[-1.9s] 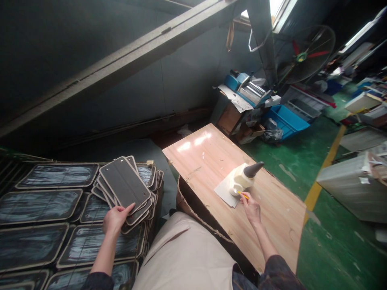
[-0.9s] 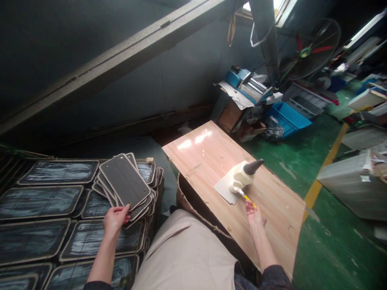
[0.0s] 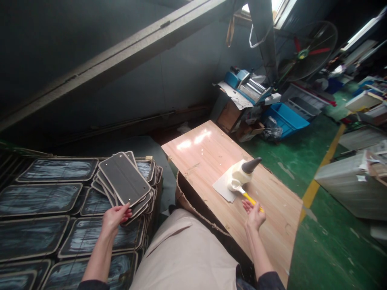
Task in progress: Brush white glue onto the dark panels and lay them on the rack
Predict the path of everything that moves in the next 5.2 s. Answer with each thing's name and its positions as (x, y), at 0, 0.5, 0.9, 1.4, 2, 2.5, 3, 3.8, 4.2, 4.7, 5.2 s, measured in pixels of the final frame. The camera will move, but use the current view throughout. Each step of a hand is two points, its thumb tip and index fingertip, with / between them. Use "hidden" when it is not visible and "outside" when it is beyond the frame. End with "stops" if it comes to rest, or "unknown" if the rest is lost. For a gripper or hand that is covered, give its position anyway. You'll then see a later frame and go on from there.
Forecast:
yellow-handled glue brush: (249, 198) (224, 189) (144, 169) (115, 156) (107, 156) (106, 156) (123, 178) (109, 181) (91, 168) (111, 194) (112, 174)
left hand: (130, 204)/(128, 209) (129, 200)/(120, 206) (128, 201)/(121, 208) stops
right hand: (255, 201)/(254, 201) (227, 192)/(229, 189) (149, 171)/(147, 168) (122, 157)/(118, 157) (113, 157)/(110, 157) (111, 156)/(109, 157) (130, 177)/(126, 179) (114, 177)/(113, 179) (97, 168)/(94, 168) (116, 192)/(113, 194) (117, 170)/(118, 172)

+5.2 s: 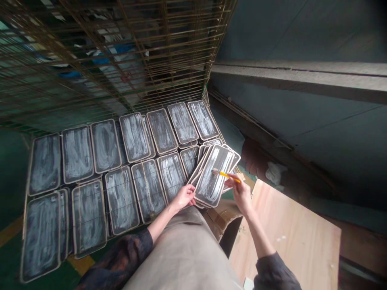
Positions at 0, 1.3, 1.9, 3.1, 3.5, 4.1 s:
yellow-handled glue brush: (225, 175) (218, 190) (208, 207) (246, 186) (232, 165) (241, 166)
left hand: (197, 193)/(195, 192) (198, 194)/(196, 193) (197, 194)/(196, 193) (200, 196)/(202, 192) (197, 198)/(199, 193) (198, 196)/(201, 186)
right hand: (233, 180)/(229, 177) (221, 200)/(216, 193) (213, 216)/(209, 209) (249, 193)/(247, 185) (233, 171)/(231, 167) (244, 173)/(242, 167)

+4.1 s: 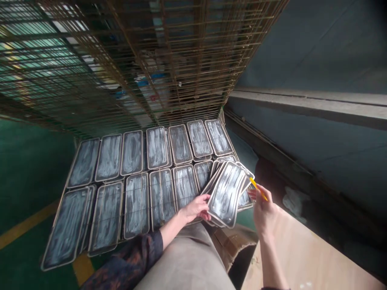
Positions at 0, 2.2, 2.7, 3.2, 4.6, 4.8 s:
yellow-handled glue brush: (255, 185) hidden (238, 190) (250, 190) (257, 193) (252, 192)
dark panel with beige rim: (227, 194) (97, 220) (100, 220) stops
left hand: (211, 210)/(214, 202) (63, 255)/(67, 251) unknown

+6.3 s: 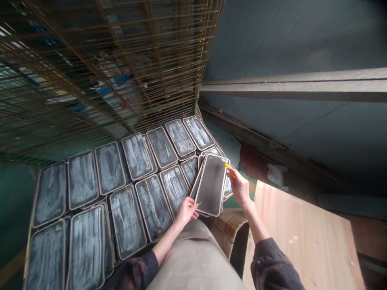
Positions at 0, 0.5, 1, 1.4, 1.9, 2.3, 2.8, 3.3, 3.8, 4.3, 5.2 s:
yellow-handled glue brush: (229, 168) (222, 184) (215, 215) (208, 206) (215, 173) (214, 166) (216, 162) (208, 209) (226, 164) (220, 187) (218, 217)
right hand: (230, 175)/(227, 169) (225, 192)/(221, 186) (219, 223)/(213, 218) (214, 207)/(210, 206) (221, 176)/(218, 173) (217, 174)/(213, 169) (219, 167)/(216, 164) (215, 214)/(210, 212) (229, 168)/(226, 165) (226, 192)/(221, 188) (226, 222)/(221, 218)

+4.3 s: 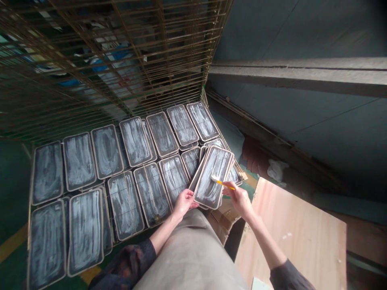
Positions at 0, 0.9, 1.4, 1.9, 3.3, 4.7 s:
yellow-handled glue brush: (222, 183) (218, 212) (228, 206) (234, 181) (241, 197) hidden
dark panel with beige rim: (213, 177) (214, 177) (214, 178) (214, 178) (216, 181) (100, 221)
left hand: (198, 195)/(193, 195) (197, 196)/(194, 195) (199, 196)/(195, 196) (199, 195)/(194, 195) (202, 202)/(202, 196) (106, 249)/(107, 238)
right hand: (229, 188)/(223, 184) (225, 219)/(220, 214) (236, 207)/(232, 205) (238, 185)/(236, 182) (250, 204)/(245, 198) unknown

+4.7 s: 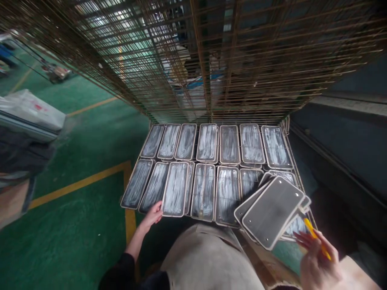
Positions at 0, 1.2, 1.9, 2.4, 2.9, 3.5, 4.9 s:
yellow-handled glue brush: hidden (311, 232) (307, 231) (322, 246) outside outside outside
dark panel with beige rim: (175, 189) (177, 187) (180, 188) (185, 189) (185, 189) (185, 189) hidden
left hand: (165, 211)/(166, 204) (168, 197)/(166, 191) (168, 197)/(167, 190) (168, 195)/(168, 192) (247, 218)/(242, 216) (255, 224)/(246, 218) (266, 221)/(266, 216)

